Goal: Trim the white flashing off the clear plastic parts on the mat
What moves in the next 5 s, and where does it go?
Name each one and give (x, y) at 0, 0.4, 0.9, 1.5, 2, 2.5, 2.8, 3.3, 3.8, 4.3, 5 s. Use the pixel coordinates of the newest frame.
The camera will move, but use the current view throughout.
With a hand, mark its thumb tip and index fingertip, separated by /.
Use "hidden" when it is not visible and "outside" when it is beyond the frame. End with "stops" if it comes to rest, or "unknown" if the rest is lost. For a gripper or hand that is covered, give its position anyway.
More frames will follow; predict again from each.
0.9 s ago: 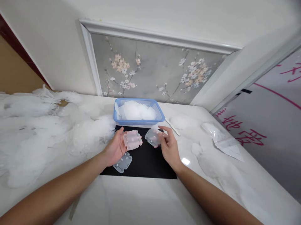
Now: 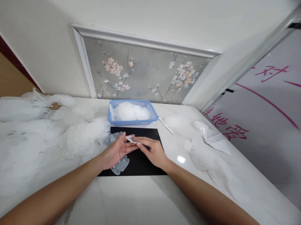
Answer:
clear plastic part: (132, 140) (136, 146) (147, 141) hidden hidden hidden hidden hidden hidden hidden hidden
clear plastic part: hidden hidden (121, 139) (129, 143) (131, 143) (141, 136) (142, 135) hidden hidden hidden hidden
clear plastic part: (121, 164) (121, 164) (121, 164) (121, 164) (121, 164) (130, 161) (130, 140) (129, 142) (135, 141) (138, 138) (139, 137)
stack of clear plastic parts: hidden hidden hidden (147, 145) (151, 146) (155, 148) (155, 148) (154, 149) (151, 153) (156, 151) (158, 151)
left hand: (126, 131)/(137, 136) (135, 144)/(138, 144) (124, 141)/(125, 135) (128, 134)/(129, 129) (127, 135)/(129, 128) (129, 156)/(125, 154) (128, 137)/(128, 133) (123, 129)/(129, 133) (122, 149)/(125, 143) (122, 142)/(125, 134) (123, 130)/(126, 130)
right hand: (138, 143)/(131, 141) (138, 145)/(134, 147) (150, 138)/(146, 130) (139, 146)/(137, 131) (139, 144)/(135, 143) (146, 135)/(143, 131) (146, 135)/(143, 130) (145, 135)/(145, 132) (141, 136)/(142, 139) (145, 135)/(142, 134) (147, 136)/(144, 135)

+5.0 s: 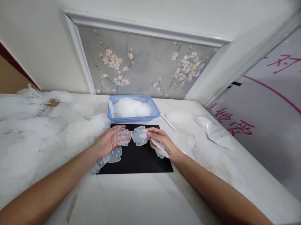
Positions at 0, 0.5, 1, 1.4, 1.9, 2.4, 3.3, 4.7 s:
clear plastic part: (123, 137) (128, 139) (136, 140) (138, 139) (139, 138) (138, 139) hidden hidden
clear plastic part: (114, 154) (114, 154) (114, 154) (114, 157) (120, 150) (121, 140) (131, 143) (137, 138)
clear plastic part: hidden hidden hidden hidden hidden hidden (116, 143) (120, 136)
stack of clear plastic parts: (159, 149) (150, 147) (152, 151) (157, 151) (158, 150) (157, 151) (151, 154) (158, 151)
left hand: (123, 127)/(126, 127) (118, 122)/(131, 127) (122, 148)/(126, 142) (116, 151)/(117, 152) (126, 141)/(120, 140) (120, 123)/(127, 129) (125, 133)/(129, 130) (121, 125)/(126, 128)
right hand: (147, 133)/(145, 132) (143, 144)/(143, 145) (140, 136)/(140, 136) (143, 137)/(141, 135) (145, 137)/(140, 131) (144, 138)/(139, 131) (140, 137)/(138, 137) (146, 137)/(141, 131)

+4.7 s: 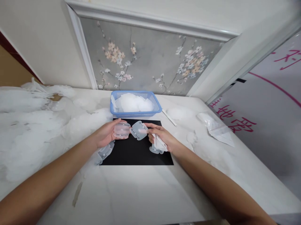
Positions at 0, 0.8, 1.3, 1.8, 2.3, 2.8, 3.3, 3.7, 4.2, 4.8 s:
clear plastic part: (122, 130) (130, 135) (131, 135) (131, 135) (131, 136) (140, 133) hidden hidden hidden hidden
clear plastic part: hidden hidden hidden hidden hidden (105, 149) (129, 134) (132, 132) (139, 127) (140, 126)
stack of clear plastic parts: (159, 144) (143, 146) (145, 144) (145, 144) (141, 147) (158, 144) (154, 143) (146, 144) (156, 142) (157, 142)
left hand: (123, 119)/(128, 122) (121, 116)/(136, 124) (120, 114)/(137, 124) (121, 115)/(137, 124) (123, 116)/(138, 126) (106, 146)/(111, 145) (128, 127)/(127, 127) (128, 126)/(130, 124) (124, 123)/(128, 118) (121, 117)/(129, 118)
right hand: (147, 130)/(142, 125) (136, 144)/(134, 133) (138, 142)/(140, 128) (139, 141)/(140, 130) (139, 141)/(136, 141) (147, 131)/(142, 125) (144, 128)/(152, 133) (139, 140)/(135, 130) (146, 128)/(144, 125) (148, 129)/(144, 124)

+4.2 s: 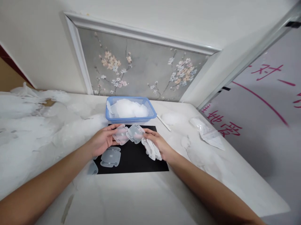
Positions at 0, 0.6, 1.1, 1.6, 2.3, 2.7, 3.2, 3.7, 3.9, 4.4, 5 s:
clear plastic part: (121, 134) (121, 135) (122, 139) (124, 140) (124, 142) (125, 141) (133, 130) hidden hidden hidden hidden
clear plastic part: (111, 157) (111, 157) (111, 157) (111, 157) (111, 157) (109, 161) (113, 138) (114, 140) (115, 140) (117, 142) (125, 139)
stack of clear plastic parts: (151, 149) (153, 148) (153, 148) (151, 149) (139, 156) (146, 150) (150, 136) hidden hidden hidden hidden
left hand: (120, 130)/(124, 125) (117, 124)/(125, 124) (120, 126)/(126, 129) (118, 124)/(127, 130) (119, 124)/(129, 131) (110, 163)/(116, 151) (115, 133)/(116, 131) (108, 126)/(117, 131) (108, 126)/(118, 131) (111, 126)/(121, 128) (102, 163)/(98, 160)
right hand: (142, 134)/(140, 131) (144, 136)/(140, 130) (145, 132)/(147, 132) (142, 135)/(143, 129) (132, 151)/(128, 140) (130, 139)/(128, 136) (138, 121)/(138, 121) (126, 100)/(125, 101) (132, 112)/(128, 110) (129, 149)/(117, 140) (130, 144)/(128, 145)

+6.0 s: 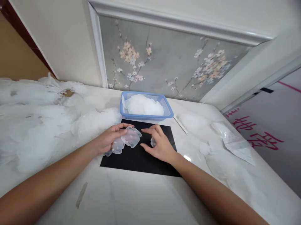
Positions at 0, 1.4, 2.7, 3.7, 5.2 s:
clear plastic part: (132, 137) (136, 141) (159, 135) hidden hidden
clear plastic part: (118, 146) (120, 149) (133, 140) (133, 141) (145, 129)
left hand: (131, 129)/(133, 126) (133, 132)/(137, 129) (129, 137)/(134, 126) (119, 142)/(133, 126) (124, 123)/(126, 120)
right hand: (144, 141)/(143, 130) (146, 140)/(142, 133) (157, 127)/(154, 130) (143, 142)/(136, 137) (152, 128)/(148, 125)

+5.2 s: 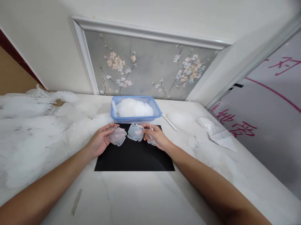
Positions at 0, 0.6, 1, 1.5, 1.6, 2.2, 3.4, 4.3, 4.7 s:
clear plastic part: (136, 132) (136, 133) (151, 141) (142, 143) (141, 142) hidden hidden hidden hidden
clear plastic part: (118, 136) (118, 136) (119, 138) (123, 138) (124, 139) hidden hidden hidden hidden
clear plastic part: hidden hidden hidden hidden hidden hidden (130, 140) (148, 137) (149, 138)
left hand: (116, 128)/(118, 125) (116, 128)/(119, 125) (115, 127)/(120, 126) (112, 123)/(123, 125) (113, 124)/(124, 126) (106, 127)/(105, 121) (125, 145)/(127, 142) (131, 137)/(129, 128) (125, 143)/(130, 125)
right hand: (142, 130)/(139, 128) (142, 130)/(139, 128) (146, 129)/(146, 135) (135, 144)/(135, 138) (136, 143)/(134, 135) (175, 114)/(174, 115) (139, 144)/(139, 148) (153, 130)/(148, 125) (153, 129)/(149, 127)

